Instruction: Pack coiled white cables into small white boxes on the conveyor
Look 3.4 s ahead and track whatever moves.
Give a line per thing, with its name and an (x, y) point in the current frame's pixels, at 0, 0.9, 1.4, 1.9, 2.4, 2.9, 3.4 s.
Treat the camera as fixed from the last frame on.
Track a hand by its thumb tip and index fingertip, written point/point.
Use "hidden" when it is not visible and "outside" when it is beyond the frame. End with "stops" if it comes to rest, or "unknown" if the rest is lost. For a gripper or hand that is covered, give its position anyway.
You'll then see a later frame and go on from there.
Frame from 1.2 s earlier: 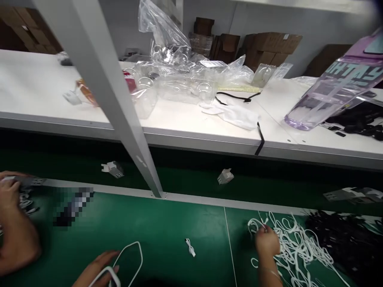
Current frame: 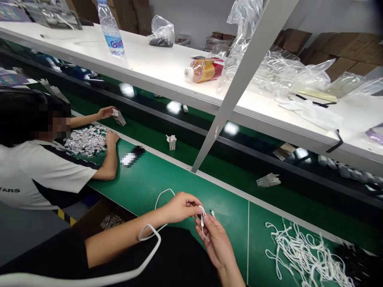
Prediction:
coiled white cable: (203, 221) hidden hidden (187, 197) hidden hidden hidden
small white box: (172, 142) (177, 142) (177, 150) (184, 188) (200, 211) (199, 216) (203, 221)
left hand: (205, 210)/(205, 211) (178, 149)/(171, 142) (179, 161)/(176, 153) (184, 195)/(184, 177) (194, 209)/(199, 194) (192, 214)/(198, 200) (189, 221)/(198, 208)

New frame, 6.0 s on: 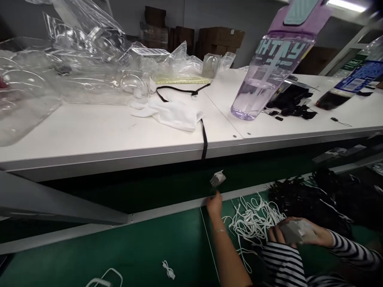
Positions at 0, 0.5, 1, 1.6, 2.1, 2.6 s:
coiled white cable: hidden hidden (211, 253) outside outside outside

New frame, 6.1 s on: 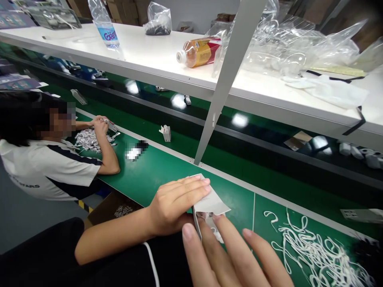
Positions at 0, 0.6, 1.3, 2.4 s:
small white box: (208, 207) (212, 218) (219, 218) (208, 214)
left hand: (204, 210)/(212, 191) (211, 217)/(218, 191) (217, 215)/(222, 192) (213, 211)/(217, 187)

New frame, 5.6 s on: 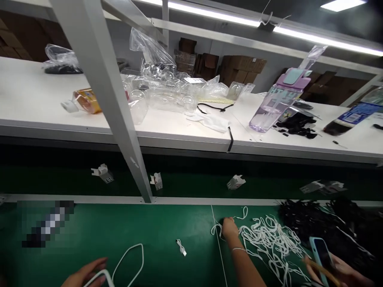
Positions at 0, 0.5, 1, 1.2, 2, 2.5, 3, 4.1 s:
coiled white cable: (223, 229) (215, 232) (138, 274) (137, 281) (144, 267) (187, 239) (201, 233) hidden
small white box: (157, 181) (157, 181) (157, 181) (157, 181) (157, 181) (157, 181) (181, 188) outside
right hand: (221, 222)/(223, 221) (215, 228)/(214, 229) (147, 275)/(152, 270) (133, 285)/(145, 274) (144, 270)/(151, 259) (191, 240)/(194, 237) (206, 240)/(209, 240) outside/(164, 265)

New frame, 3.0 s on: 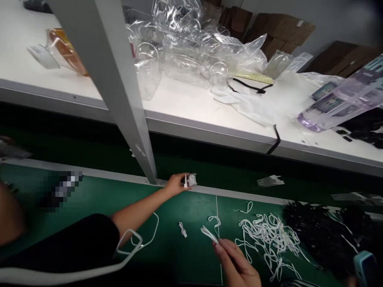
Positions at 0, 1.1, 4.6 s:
small white box: (190, 180) outside (236, 175)
left hand: (191, 189)/(191, 175) outside/(179, 266) (172, 214)/(170, 208)
right hand: (217, 247)/(217, 243) outside/(171, 279) (228, 182)/(231, 182)

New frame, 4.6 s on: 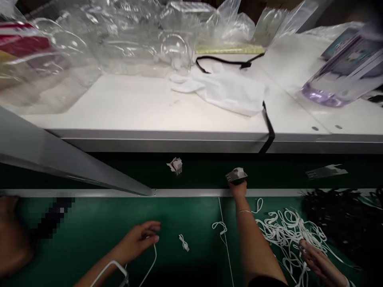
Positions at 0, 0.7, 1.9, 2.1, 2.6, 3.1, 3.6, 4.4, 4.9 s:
small white box: (236, 175) (253, 186) stops
coiled white cable: (220, 229) (210, 234) outside outside outside hidden hidden hidden hidden
small white box: (175, 166) (183, 168) outside hidden hidden hidden hidden hidden hidden
left hand: (161, 239)/(163, 226) (191, 176)/(181, 164) outside outside outside outside outside outside unknown
right hand: (231, 181)/(235, 180) (212, 233)/(212, 236) outside outside outside unknown

